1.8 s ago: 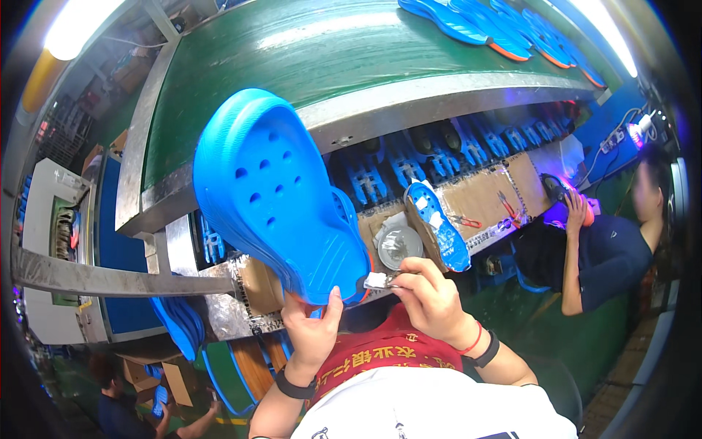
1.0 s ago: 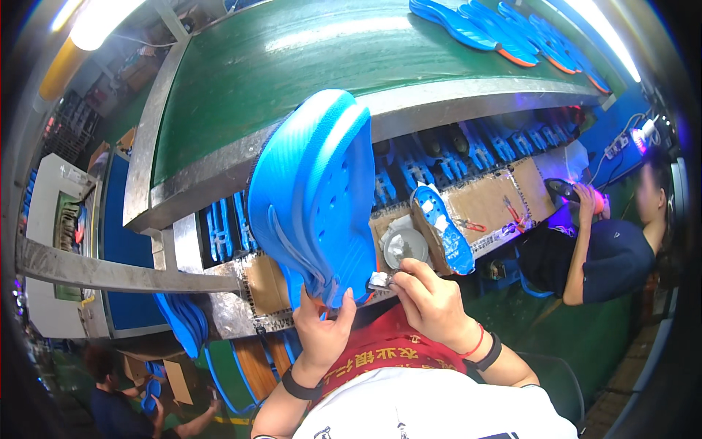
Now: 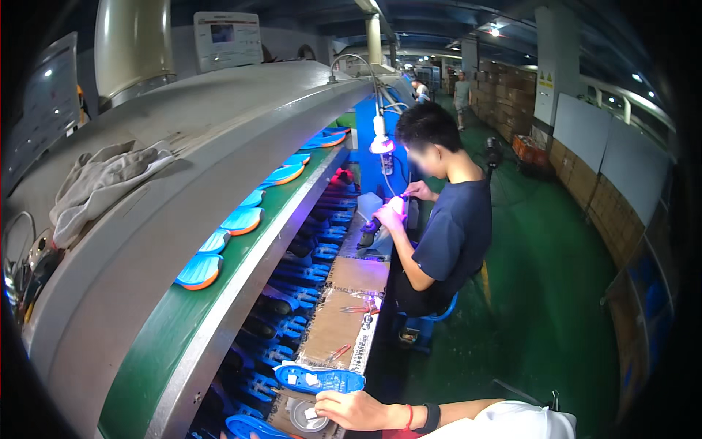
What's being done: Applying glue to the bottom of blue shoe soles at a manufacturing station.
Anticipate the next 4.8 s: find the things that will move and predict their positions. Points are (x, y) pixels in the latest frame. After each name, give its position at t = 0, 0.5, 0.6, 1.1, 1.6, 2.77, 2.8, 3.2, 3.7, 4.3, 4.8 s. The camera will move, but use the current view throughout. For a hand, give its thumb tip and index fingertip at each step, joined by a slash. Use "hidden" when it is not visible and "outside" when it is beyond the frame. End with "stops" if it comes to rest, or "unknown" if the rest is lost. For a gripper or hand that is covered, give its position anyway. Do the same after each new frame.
small white glue applicator pad on metal clip: (313, 413) (295, 435) (295, 436) (287, 437) outside (301, 405) (305, 401) (306, 415) outside outside outside
blue shoe sole with orange heel: (258, 429) (258, 429) (258, 429) outside outside (213, 387) (213, 378) (154, 291) stops
left hand: (253, 432)/(220, 431) outside outside outside outside (252, 423)/(222, 415) (243, 410)/(216, 402) (190, 380)/(164, 375) outside outside outside
right hand: (322, 414)/(318, 408) (305, 436)/(293, 431) (303, 438)/(295, 433) (300, 436)/(296, 433) outside (313, 402)/(311, 399) (317, 398)/(315, 394) (315, 418)/(312, 412) (302, 438)/(298, 436) outside outside

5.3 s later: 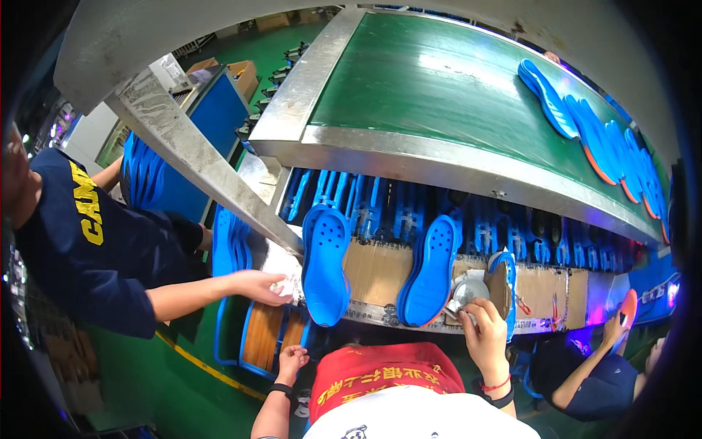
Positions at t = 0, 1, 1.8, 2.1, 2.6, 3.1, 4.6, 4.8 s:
small white glue applicator pad on metal clip: (454, 308) (461, 310) (434, 316) (435, 316) (444, 310) (555, 316) (469, 299) (469, 299)
blue shoe sole with orange heel: (326, 266) (345, 263) (409, 202) (412, 207) (420, 209) (525, 225) (557, 140) (557, 140)
left hand: (301, 350)/(302, 348) (354, 327)/(340, 294) (413, 307)/(396, 282) (413, 310)/(396, 287) (416, 313)/(402, 284) (530, 292)/(518, 248) (399, 296)/(396, 282) (408, 316)/(403, 288)
right hand: (464, 315)/(467, 311) (471, 320)/(474, 314) (444, 328)/(450, 318) (444, 327)/(451, 317) (454, 322)/(460, 314) (560, 330)/(563, 327) (465, 311)/(468, 303) (464, 315)/(468, 306)

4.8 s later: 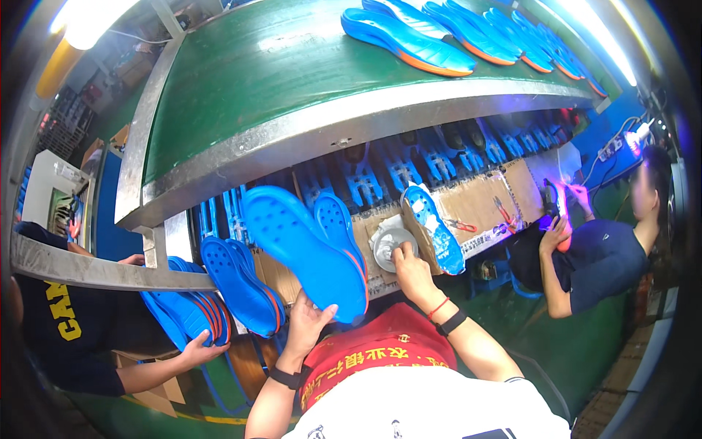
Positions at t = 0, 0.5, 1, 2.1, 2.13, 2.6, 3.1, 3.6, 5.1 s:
small white glue applicator pad on metal clip: (396, 250) (366, 286) (360, 286) (426, 258) (427, 261) (415, 263) (403, 265) (390, 267) (376, 270)
blue shoe sole with orange heel: (307, 252) (293, 216) (308, 212) (358, 27) stops
blue shoe sole with orange heel: (337, 225) (337, 225) (337, 225) (337, 225) (337, 225) (337, 225) (337, 225) (235, 235) (292, 184)
left hand: (330, 302)/(312, 278) (331, 288)/(307, 267) (333, 287)/(307, 263) (307, 125)/(269, 104) (311, 151)/(271, 128) (233, 298)/(228, 297) (242, 327)/(238, 322) (294, 299)/(284, 295) (340, 284)/(308, 256)
right hand: (400, 268)/(398, 258) (383, 292)/(385, 284) (376, 293)/(377, 285) (447, 265)/(451, 259) (454, 264)/(458, 259) (418, 263)/(418, 254) (399, 274)/(396, 264) (404, 273)/(406, 267) (392, 279)/(394, 268)

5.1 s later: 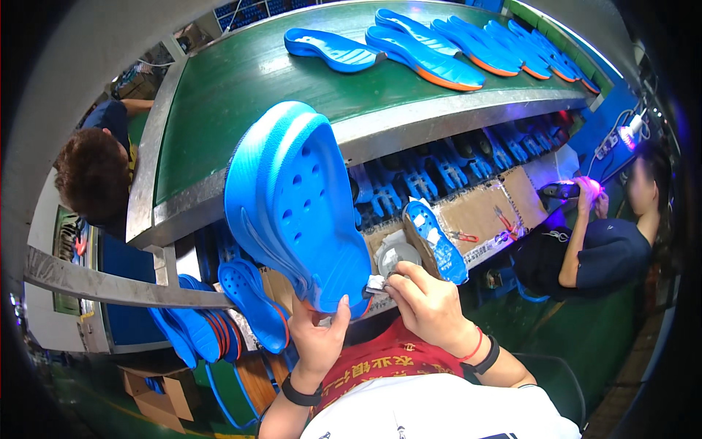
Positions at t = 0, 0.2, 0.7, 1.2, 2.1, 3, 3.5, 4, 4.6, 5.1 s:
small white glue applicator pad on metal clip: (377, 283) (402, 269) (438, 269) (401, 281) (441, 266) (405, 288) (386, 298) (362, 312) (383, 283) (427, 278)
blue shoe sole with orange heel: (296, 206) (311, 194) (337, 152) (341, 171) (348, 82) stops
blue shoe sole with orange heel: (373, 281) (373, 281) (373, 281) (373, 281) (373, 281) (342, 265) (305, 249) (308, 236) (320, 226) (313, 140)
left hand: (345, 298)/(314, 273) (354, 288)/(316, 258) (367, 264)/(344, 236) (369, 283)/(352, 261) (362, 117)/(367, 121) (330, 298)/(327, 297) (341, 320)/(324, 293) (341, 314)/(318, 289) (346, 303)/(326, 281) (306, 155)/(304, 147)
right hand: (394, 291)/(394, 280) (420, 278)/(422, 269) (454, 276)/(459, 270) (418, 290)/(418, 281) (456, 273)/(461, 266) unknown

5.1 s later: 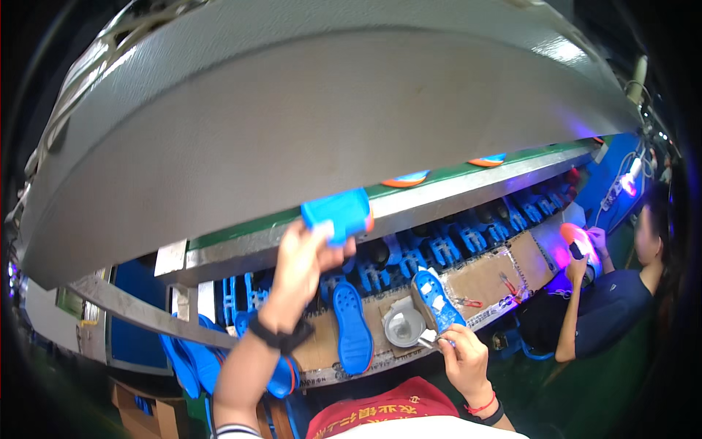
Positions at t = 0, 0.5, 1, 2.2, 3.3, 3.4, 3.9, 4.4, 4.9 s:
small white glue applicator pad on metal clip: (429, 338) (412, 344) (393, 347) (354, 362) (387, 341) (390, 338) (395, 339) (407, 327) (405, 328)
blue shoe sole with orange heel: (337, 214) (297, 140) stops
blue shoe sole with orange heel: (281, 375) (281, 375) (259, 350) (287, 299) hidden hidden hidden (274, 151) (274, 151)
left hand: (330, 225)/(328, 216) (282, 345)/(258, 338) (266, 383)/(263, 376) (331, 364)/(309, 342) (249, 184)/(253, 183) (255, 184)/(258, 183) (265, 186)/(267, 191) (279, 336)/(257, 323) (265, 376)/(263, 368)
right hand: (444, 342)/(446, 338) (428, 345)/(429, 341) (408, 350)/(408, 345) (370, 366)/(368, 358) (404, 343)/(405, 337) (403, 342)/(405, 336) (405, 343)/(407, 340) (413, 339)/(413, 333) (408, 336)/(411, 331)

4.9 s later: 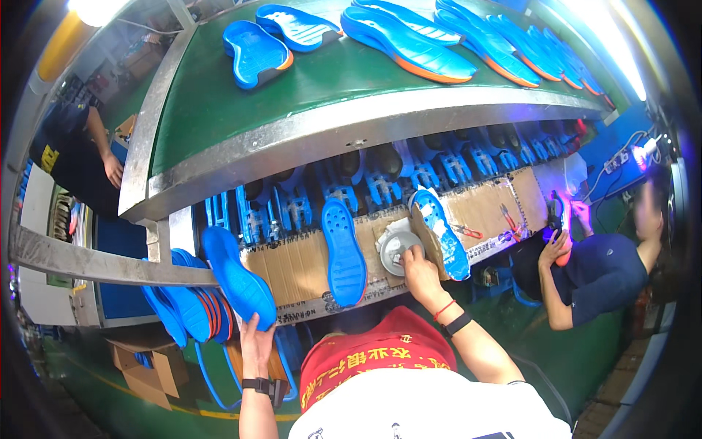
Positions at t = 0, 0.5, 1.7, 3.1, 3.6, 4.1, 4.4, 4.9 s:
small white glue applicator pad on metal clip: (401, 256) (401, 258) (373, 279) (443, 256) (412, 269) (380, 277) (377, 280) (387, 281)
blue shoe sole with orange heel: (238, 278) (250, 253) (284, 204) (357, 64) stops
stack of blue soles with orange heels: (201, 301) (201, 301) (201, 301) (201, 301) (204, 301) (209, 301) (228, 332) (289, 260)
left hand: (252, 314)/(249, 305) (305, 314)/(294, 296) (343, 292)/(330, 281) (407, 79)/(368, 74) (212, 324)/(207, 341) (215, 318)/(214, 315) (250, 365)/(242, 356) (296, 305)/(291, 295)
right hand: (405, 265)/(408, 260) (406, 267)/(408, 261) (391, 287)/(391, 277) (463, 263)/(465, 258) (432, 273)/(431, 269) (399, 279)/(399, 274) (395, 282)/(395, 278) (401, 285)/(403, 280)

